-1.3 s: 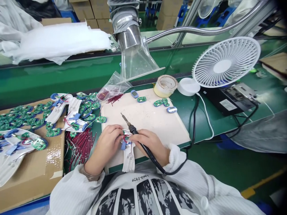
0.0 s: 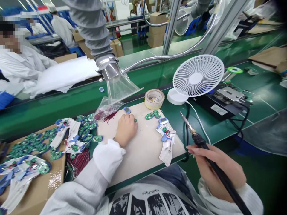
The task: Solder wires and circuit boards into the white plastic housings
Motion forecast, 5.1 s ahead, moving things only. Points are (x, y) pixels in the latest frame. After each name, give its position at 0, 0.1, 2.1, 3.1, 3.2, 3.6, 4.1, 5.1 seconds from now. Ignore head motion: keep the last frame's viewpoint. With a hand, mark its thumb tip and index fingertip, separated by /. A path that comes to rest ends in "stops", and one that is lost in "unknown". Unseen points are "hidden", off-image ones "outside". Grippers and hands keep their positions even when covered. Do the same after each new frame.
black soldering iron: (207, 154) (204, 151) (196, 163) (146, 166) (143, 164) (130, 155) (129, 155) (138, 158)
green circuit board on blue base: hidden hidden (91, 148) (117, 155) (117, 155) (119, 155) (119, 154) (122, 153)
left hand: (137, 121)/(135, 118) (146, 119)/(142, 112) (93, 140)/(102, 137) (88, 148)/(88, 143) (86, 148)/(85, 148) (105, 165)/(108, 164) (106, 167)/(108, 167) (108, 165)/(109, 166)
right hand: (195, 151)/(193, 151) (194, 151)/(191, 151) (182, 158)/(179, 162) (143, 163)/(133, 166) (140, 162)/(131, 164) (124, 155)/(119, 153) (124, 156)/(119, 153) (131, 157)/(128, 156)

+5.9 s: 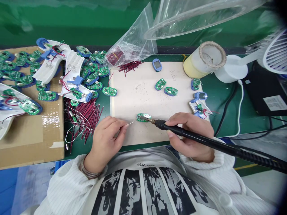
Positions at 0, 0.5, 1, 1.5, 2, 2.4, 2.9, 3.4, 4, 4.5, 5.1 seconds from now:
black soldering iron: (188, 134) (193, 137) (190, 137) (193, 139) (189, 138) (188, 142) (165, 127) (182, 141) (186, 163) (184, 165) (185, 166)
thin silver solder wire: (128, 124) (129, 125) (129, 125) (128, 124) (129, 125) (129, 125) (125, 125) (130, 129) stops
left hand: (126, 125)/(127, 127) (126, 127)/(128, 129) (127, 127)/(128, 128) (126, 126)/(127, 128) (127, 127)/(128, 128) (128, 126)/(129, 128) (121, 129)/(122, 130) (128, 132)/(130, 133) stops
right hand: (169, 131)/(167, 128) (173, 133)/(173, 130) (170, 134)/(169, 130) (173, 137)/(170, 131) (169, 134)/(169, 131) (169, 137)/(166, 135) (156, 125)/(150, 120) (169, 138)/(177, 126) (170, 151)/(172, 150) (167, 152)/(168, 152) (170, 153)/(171, 154)

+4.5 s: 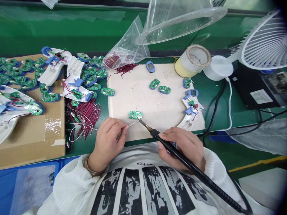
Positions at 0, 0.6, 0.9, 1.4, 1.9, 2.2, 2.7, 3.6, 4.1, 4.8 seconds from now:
black soldering iron: (175, 151) (176, 152) (175, 152) (175, 153) (176, 153) (175, 153) (181, 150) (199, 131) (199, 132) (195, 136)
green circuit board on blue base: (135, 115) (135, 115) (135, 115) (135, 115) (135, 115) (135, 115) (135, 115) (137, 110) (143, 99) (143, 99)
green circuit board on blue base: (108, 91) (108, 91) (108, 91) (108, 91) (108, 91) (108, 91) (108, 91) (108, 91) (108, 91) (115, 100)
thin silver solder wire: (129, 126) (129, 126) (129, 126) (129, 126) (130, 126) (131, 125) (129, 126) (77, 124) stops
left hand: (126, 127)/(128, 129) (127, 127)/(128, 128) (126, 127)/(127, 128) (127, 127)/(128, 128) (128, 126)/(129, 128) (128, 126)/(129, 128) (125, 127)/(127, 128) (131, 114)/(132, 105) (109, 97)/(106, 87) (121, 108)/(115, 93)
right hand: (161, 142)/(160, 140) (164, 142)/(164, 142) (162, 141)/(162, 141) (163, 143)/(163, 142) (162, 141)/(161, 141) (162, 142)/(160, 141) (168, 141)/(167, 139) (185, 126)/(182, 119) (185, 126)/(183, 121) (179, 129)/(179, 125)

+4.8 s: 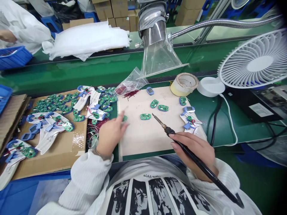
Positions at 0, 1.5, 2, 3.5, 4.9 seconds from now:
black soldering iron: (184, 148) (190, 150) (163, 146) (168, 153) (169, 157)
green circuit board on blue base: (154, 104) (154, 104) (144, 136) (140, 136) (140, 136)
green circuit board on blue base: (123, 119) (118, 105) stops
thin silver solder wire: (93, 139) hidden (126, 136) (132, 138) (133, 138)
left hand: (128, 125)/(124, 113) (122, 129)/(122, 123) (123, 137)/(125, 138) (129, 138)/(131, 138) (130, 138)/(132, 138)
right hand: (172, 141)/(170, 138) (180, 143)/(176, 139) (156, 142)/(150, 138) (159, 149)/(158, 146) (159, 151)/(157, 149)

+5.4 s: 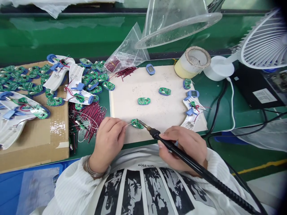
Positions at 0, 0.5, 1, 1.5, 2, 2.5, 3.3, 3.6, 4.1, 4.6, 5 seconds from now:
black soldering iron: (176, 150) (173, 150) (155, 132) (168, 134) (170, 148) (167, 148) (142, 132) (169, 135) (183, 157) (178, 154) (177, 153)
green circuit board on blue base: (137, 124) (137, 124) (137, 124) (131, 121) (131, 121) (131, 121) (129, 119) (132, 120) stops
thin silver solder wire: (127, 125) (128, 124) (126, 128) (123, 130) (123, 123) (122, 123) (118, 130) (122, 130) (125, 134) stops
left hand: (124, 126)/(128, 126) (125, 126)/(128, 125) (120, 131)/(124, 131) (118, 132)/(121, 133) (119, 126)/(121, 125) (120, 125)/(121, 123) (111, 134)/(113, 131) (116, 136)/(119, 134) (119, 139)/(123, 137) stops
right hand: (163, 140)/(162, 140) (159, 141)/(158, 139) (149, 129)/(141, 125) (158, 129)/(158, 121) (155, 138)/(157, 137) (152, 137)/(153, 137) (134, 125)/(131, 126) (154, 128)/(149, 121) (171, 147)/(170, 148) (166, 145)/(165, 145) (164, 145)/(162, 144)

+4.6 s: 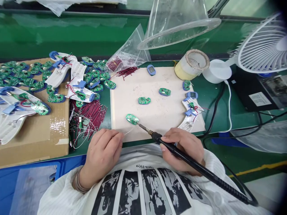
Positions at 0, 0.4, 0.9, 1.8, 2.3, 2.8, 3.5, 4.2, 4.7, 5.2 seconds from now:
black soldering iron: (177, 152) (175, 151) (176, 150) (174, 148) (175, 149) (174, 148) (183, 143) (234, 143) (209, 136) (190, 130)
white plastic housing with wires: (191, 113) (191, 113) (191, 113) (191, 113) (191, 113) (191, 113) (191, 113) (191, 113) (193, 110) (127, 126)
green circuit board on blue base: (132, 119) (132, 119) (132, 119) (132, 119) (132, 119) (132, 119) (132, 119) (142, 116) (147, 112) (147, 112)
thin silver solder wire: (126, 134) (125, 133) (125, 134) (126, 132) (126, 131) (126, 130) (83, 126) stops
left hand: (119, 138)/(123, 137) (119, 138)/(123, 137) (119, 137)/(123, 136) (119, 136)/(123, 135) (120, 136)/(124, 134) (120, 135)/(124, 133) (114, 128)/(117, 127) (140, 119)/(143, 113) (193, 136)/(195, 116) (120, 148)/(126, 130)
right hand: (165, 143)/(165, 143) (163, 143)/(162, 142) (165, 143)/(163, 142) (164, 142)/(162, 139) (165, 142)/(163, 141) (163, 141)/(162, 140) (173, 138)/(174, 136) (213, 133)/(219, 128) unknown

